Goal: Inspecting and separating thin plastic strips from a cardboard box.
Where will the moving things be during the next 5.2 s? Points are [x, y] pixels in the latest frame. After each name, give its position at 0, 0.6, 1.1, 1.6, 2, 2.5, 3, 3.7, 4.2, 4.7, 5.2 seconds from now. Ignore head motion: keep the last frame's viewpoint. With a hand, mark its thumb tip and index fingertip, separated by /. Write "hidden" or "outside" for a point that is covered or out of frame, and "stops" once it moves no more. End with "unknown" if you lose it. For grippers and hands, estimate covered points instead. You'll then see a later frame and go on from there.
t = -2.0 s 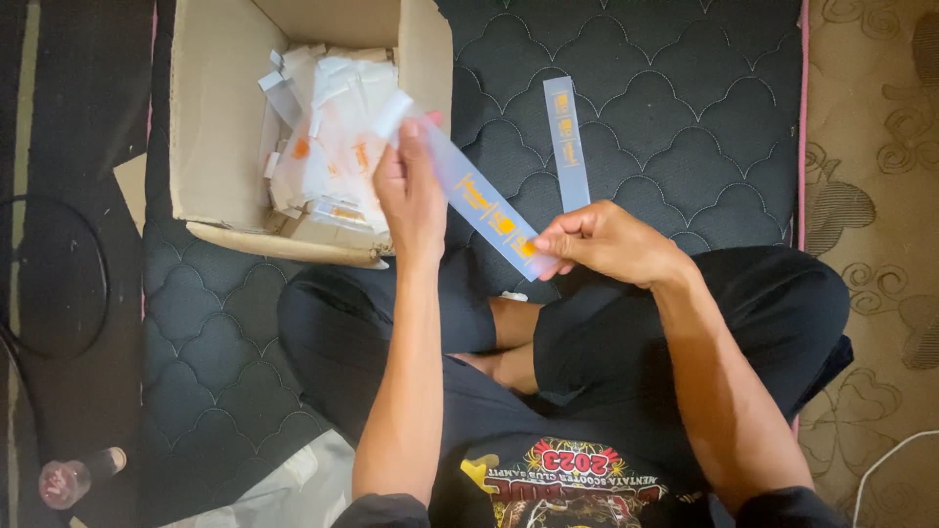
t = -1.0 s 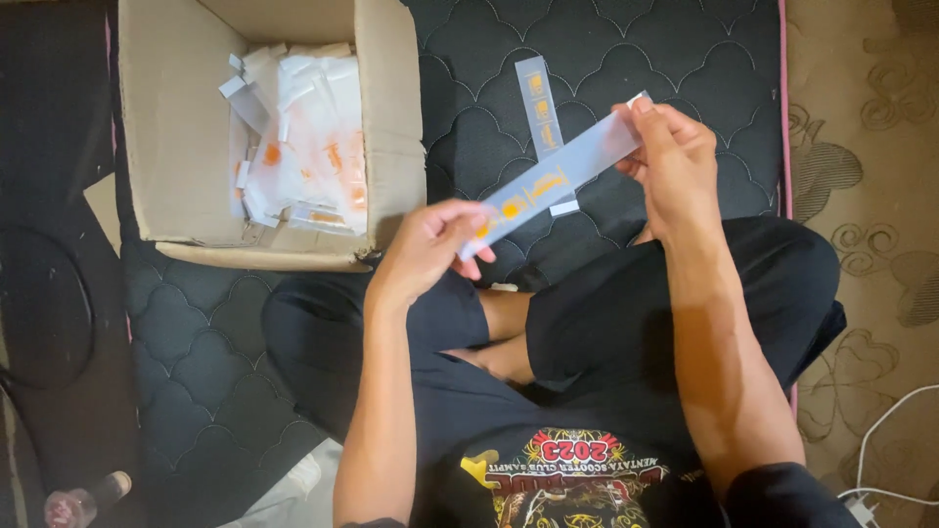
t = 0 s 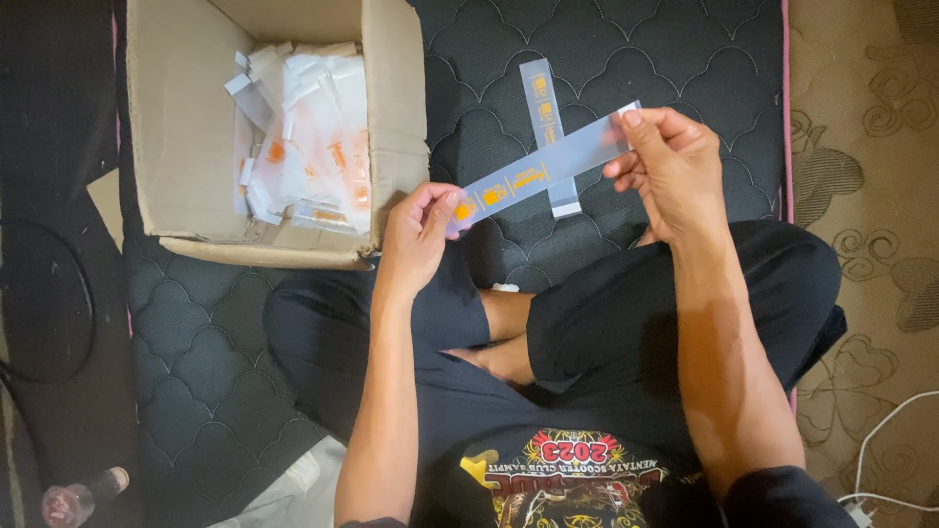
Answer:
translucent plastic strip with orange print: [543, 169] [521, 220] [540, 195] [548, 169] [575, 157] [544, 165] [532, 183] [526, 222] [562, 186] [551, 168] [517, 218]
left hand: [454, 193]/[465, 192] [534, 192]/[543, 185] [514, 214]/[520, 215] [467, 201]/[476, 199] [483, 185]/[493, 180] [461, 204]/[470, 201] [484, 225]/[483, 206] [537, 198]/[538, 209] [516, 242]/[517, 243] [481, 220]/[500, 209] [531, 217]/[526, 208]
right hand: [628, 112]/[616, 117] [545, 197]/[566, 114] [609, 120]/[603, 128] [637, 108]/[625, 114] [492, 210]/[494, 233] [614, 115]/[598, 132] [592, 128]/[583, 132] [541, 172]/[534, 180] [622, 107]/[598, 114] [595, 146]/[605, 136] [526, 190]/[534, 166]

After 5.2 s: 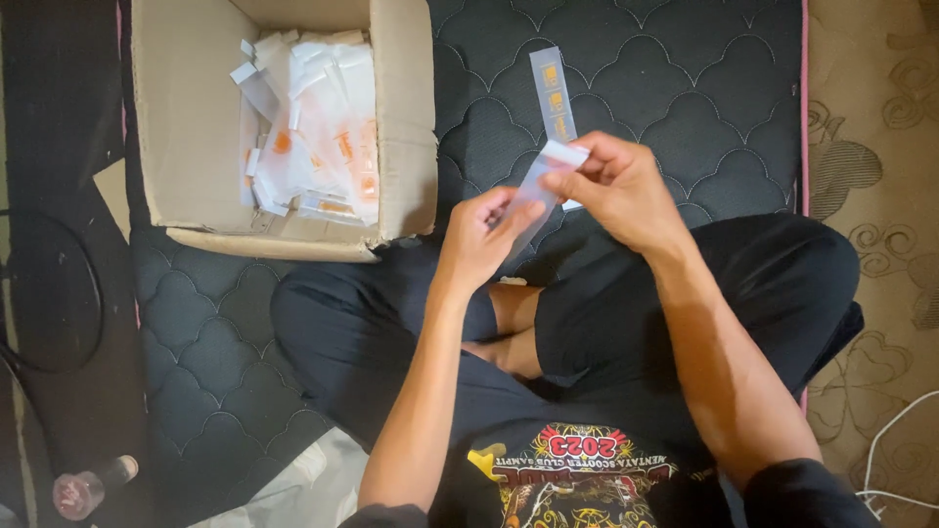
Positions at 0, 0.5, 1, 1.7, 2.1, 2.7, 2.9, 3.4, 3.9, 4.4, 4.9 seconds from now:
translucent plastic strip with orange print: [528, 210] [576, 160] [571, 154] [569, 84] [574, 114] [561, 127] stops
left hand: [542, 209]/[536, 200] [512, 231]/[518, 235] [503, 220]/[480, 187] [557, 99]/[560, 90] [536, 148]/[531, 135] [554, 159]/[543, 132] [555, 160]/[545, 131] [553, 160]/[544, 133] [317, 72]/[330, 55] [389, 188]/[379, 179] [291, 114]/[270, 85]
right hand: [537, 180]/[545, 157] [632, 100]/[642, 84] [636, 99]/[637, 94] [596, 95]/[605, 68] [587, 117]/[588, 107] [582, 132]/[578, 124] [583, 131]/[578, 123] [580, 133]/[574, 125] [409, 123]/[421, 77] [409, 185]/[416, 100] [377, 167]/[390, 92]

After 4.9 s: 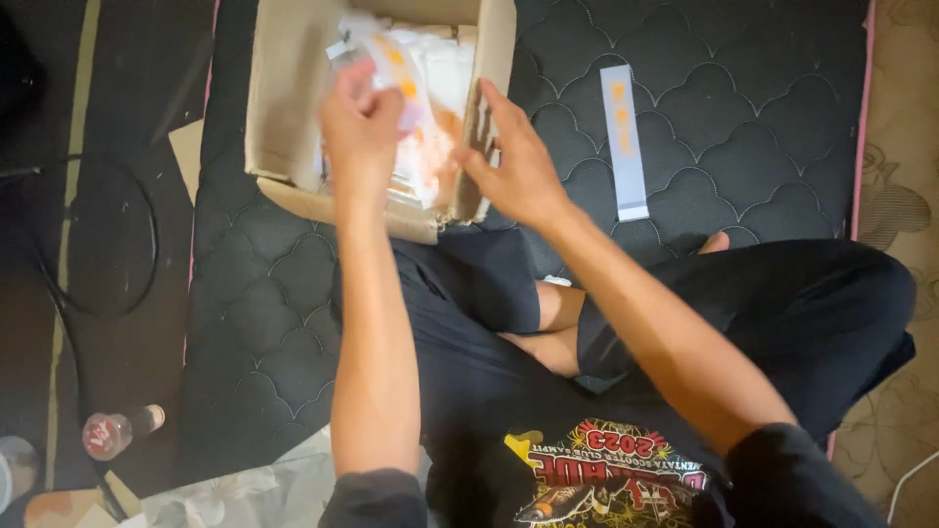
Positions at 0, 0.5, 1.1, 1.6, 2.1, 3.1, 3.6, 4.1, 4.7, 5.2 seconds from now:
translucent plastic strip with orange print: [390, 70] [623, 159] [623, 163] [609, 169] [607, 189] [656, 131] [648, 126] [637, 133] [611, 180] [656, 151]
left hand: [393, 91]/[375, 64] [588, 219]/[599, 195] [570, 220]/[575, 211] [600, 173]/[599, 167] [626, 157]/[622, 185] [545, 150]/[554, 149] [530, 157]/[541, 153] [522, 165]/[533, 164] [638, 166]/[640, 177] [580, 210]/[580, 213]
right hand: [460, 152]/[483, 83] [672, 113]/[659, 95] [674, 114]/[683, 95] [641, 137]/[656, 99] [629, 138]/[636, 149] [668, 127]/[659, 133] [662, 118]/[639, 150] [724, 92]/[699, 120] [648, 131]/[646, 155] [735, 91]/[707, 99]

